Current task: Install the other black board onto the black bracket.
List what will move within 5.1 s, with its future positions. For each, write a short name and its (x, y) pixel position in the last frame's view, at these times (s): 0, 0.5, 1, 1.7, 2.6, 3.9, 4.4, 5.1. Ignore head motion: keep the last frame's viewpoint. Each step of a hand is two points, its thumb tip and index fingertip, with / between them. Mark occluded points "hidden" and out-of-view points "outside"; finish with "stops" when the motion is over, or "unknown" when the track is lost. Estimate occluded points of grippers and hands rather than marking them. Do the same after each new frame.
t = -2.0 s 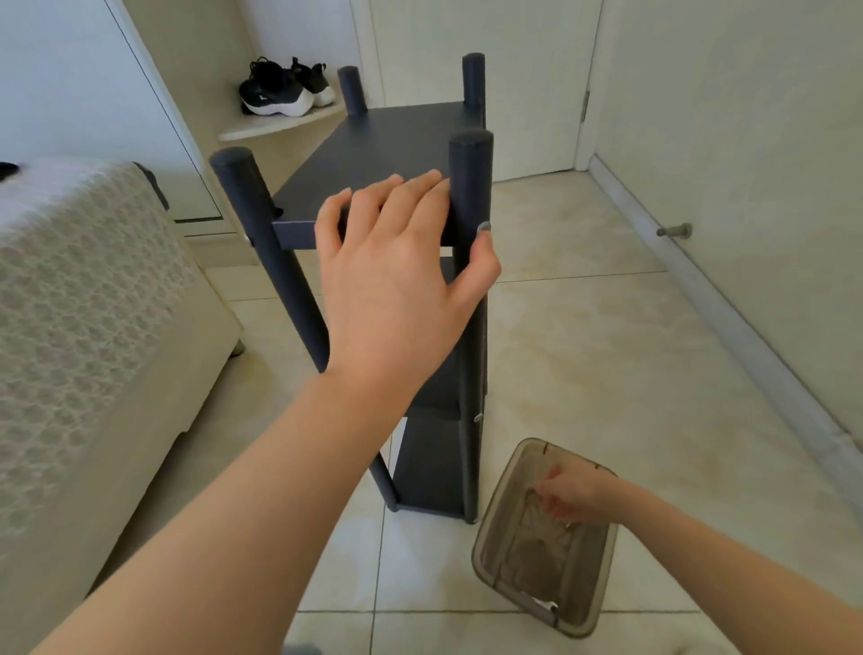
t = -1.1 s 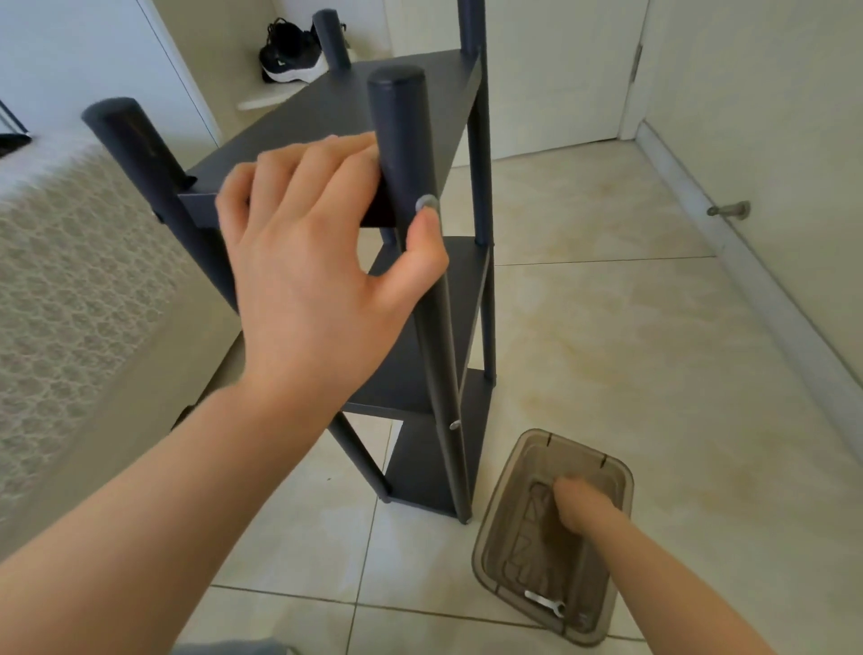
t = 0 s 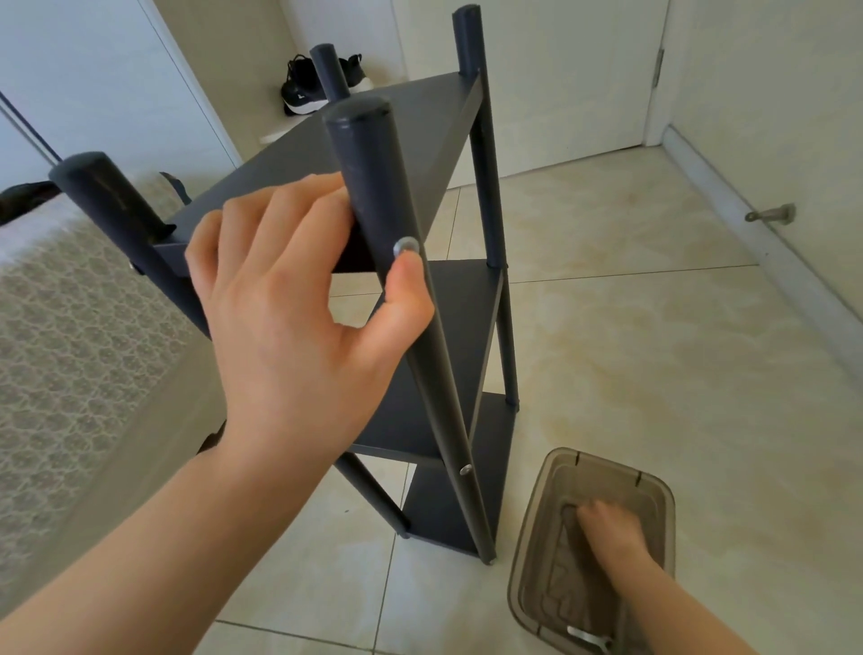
black three-tier shelf rack: (425, 351) (410, 342) (355, 365) (308, 383) (222, 331) (316, 431) (343, 451) (354, 453)
small metal nut: hidden hidden hidden hidden hidden (296, 454) (319, 492) (328, 507)
left hand: (384, 232)/(373, 237) (395, 244)/(380, 251) (402, 249)/(393, 211) (287, 205)/(296, 166) (102, 190)/(100, 238) (210, 530)/(226, 513) (245, 580)/(257, 552) (265, 599)/(249, 567)
right hand: (600, 516)/(590, 513) (574, 518)/(566, 522) (526, 377)/(525, 380) (382, 303)/(367, 330) (269, 258)/(266, 272) (291, 455)/(296, 452) (318, 492)/(321, 495) (327, 510)/(331, 510)

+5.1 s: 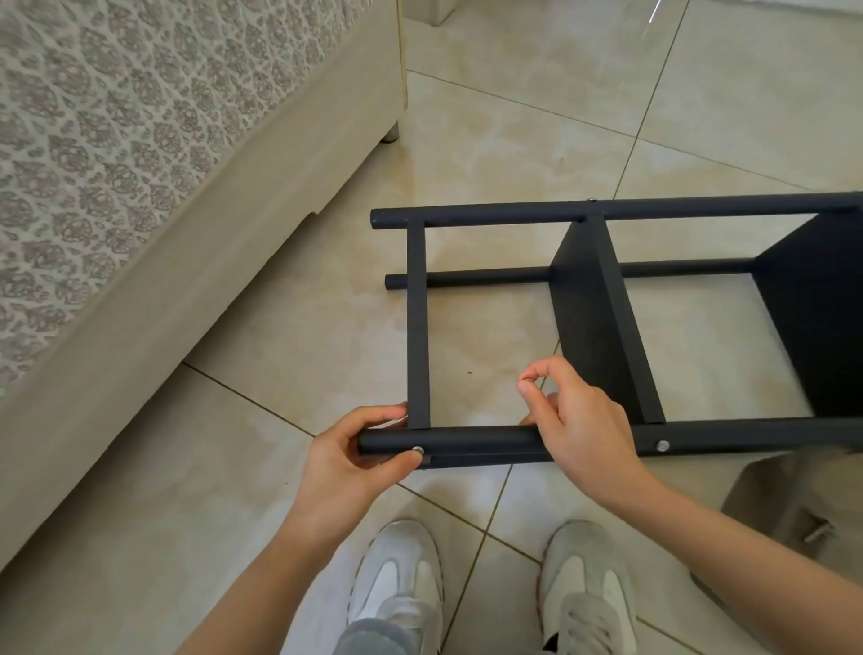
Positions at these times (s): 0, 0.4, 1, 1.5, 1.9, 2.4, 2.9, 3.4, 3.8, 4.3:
black three-tier shelf rack: (599, 327) (600, 326) (600, 319) (587, 312) (584, 308) (584, 307) (579, 307) stops
small metal nut: (520, 380) (522, 387) (513, 401) (459, 417) hidden hidden hidden hidden hidden hidden
left hand: (415, 456)/(407, 415) (417, 451)/(406, 354) (425, 445)/(439, 367) (427, 446)/(441, 370) stops
right hand: (519, 383)/(523, 384) (514, 390)/(521, 384) (513, 402)/(505, 398) (456, 419)/(447, 414) (439, 420)/(451, 431) (432, 418)/(418, 424) (425, 426)/(417, 431) (430, 432)/(422, 432) (428, 430)/(415, 437) (431, 434)/(415, 443)

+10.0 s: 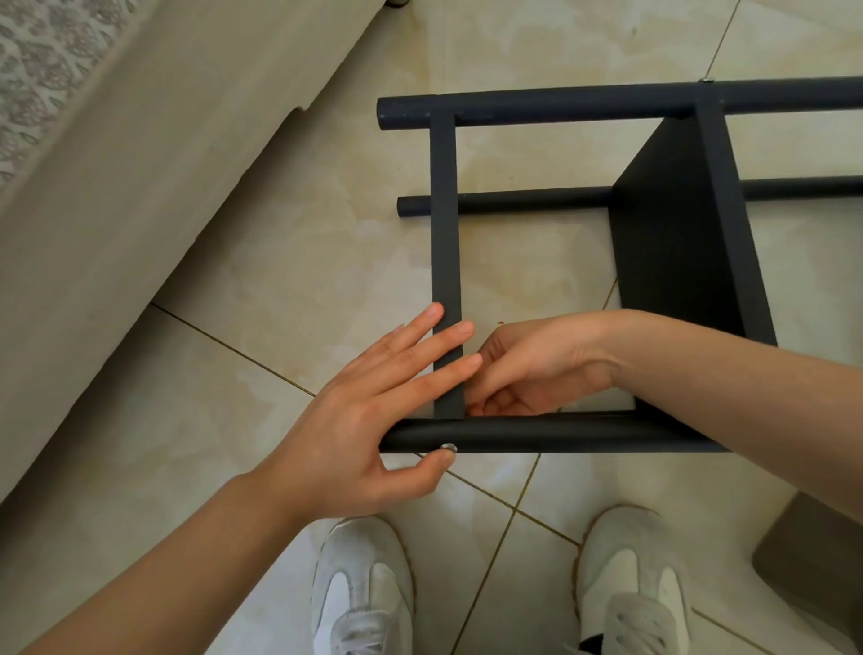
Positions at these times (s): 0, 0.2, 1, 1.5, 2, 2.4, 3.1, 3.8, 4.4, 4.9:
black three-tier shelf rack: (689, 249) (689, 249) (688, 248) (690, 248) (691, 246) (692, 248) (723, 287) (772, 299) outside hidden
left hand: (454, 436)/(476, 346) (453, 436)/(474, 346) (453, 435)/(474, 347) (453, 437)/(474, 348) (453, 435)/(474, 347) (454, 435)/(476, 345) (458, 458)/(391, 359) (475, 437)/(435, 356) (502, 236)/(409, 124) unknown
right hand: (455, 405)/(446, 420) (449, 408)/(432, 414) (455, 410)/(451, 418) (454, 410)/(444, 418) (454, 410)/(439, 417) (450, 411)/(448, 416) (494, 431)/(467, 408) (571, 429)/(539, 395) (758, 337)/(703, 279) unknown

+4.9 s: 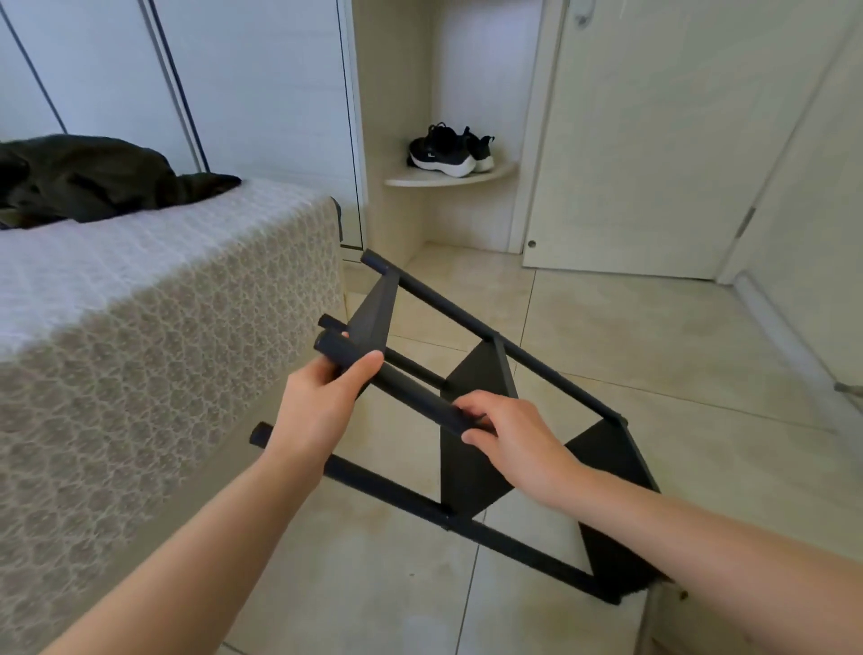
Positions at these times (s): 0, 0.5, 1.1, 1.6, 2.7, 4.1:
black three-tier shelf rack: (477, 425) (477, 383) (554, 486) (565, 518) (587, 545) (563, 478)
left hand: (372, 351)/(365, 351) (459, 251)/(445, 245) (634, 385)/(572, 233) (637, 437)/(569, 367) (584, 537)/(576, 481) (443, 412)/(444, 376)
right hand: (460, 431)/(444, 403) (485, 384)/(478, 355) (553, 513)/(568, 487) (537, 561)/(556, 528) (643, 453)/(635, 435) (718, 376)/(728, 354)

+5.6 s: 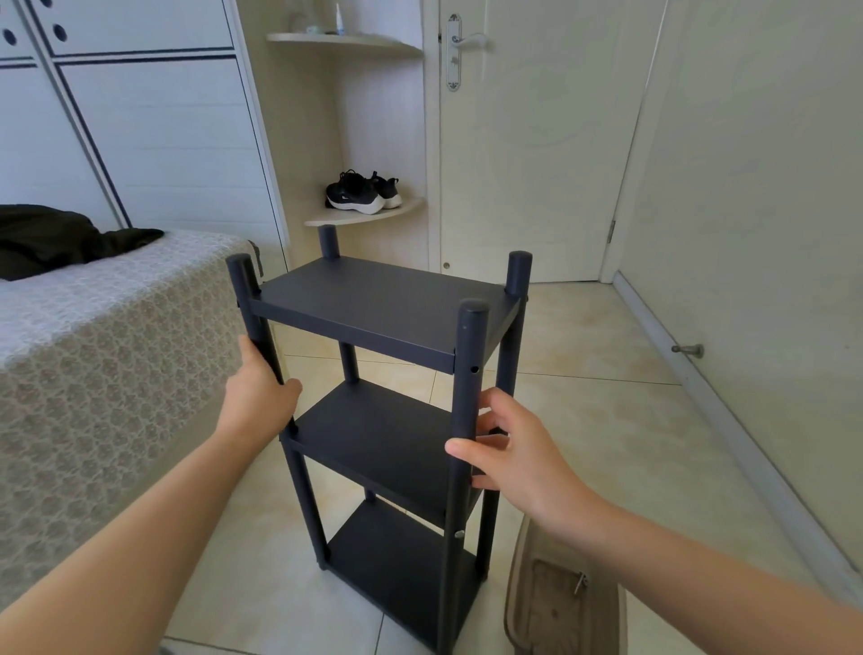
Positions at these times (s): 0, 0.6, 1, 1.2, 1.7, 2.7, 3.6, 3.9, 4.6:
black three-tier shelf rack: (398, 443) (404, 442) (404, 439) (403, 438) (400, 440) (404, 446) (418, 441) (433, 438) (445, 437)
left hand: (292, 381)/(253, 337) (420, 335)/(431, 339) (425, 343)/(431, 351) (423, 346)/(446, 358) (446, 362)/(455, 376) (451, 367)/(460, 380) (452, 367)/(464, 370) (459, 366)/(471, 370) (463, 365)/(482, 367)
right hand: (442, 438)/(458, 407) (430, 433)/(444, 416) (438, 436)/(443, 419) (437, 439)/(444, 420) (456, 453)/(456, 433) (533, 625)/(540, 632) (548, 622)/(552, 626) (557, 624)/(550, 622) (558, 625)/(550, 625)

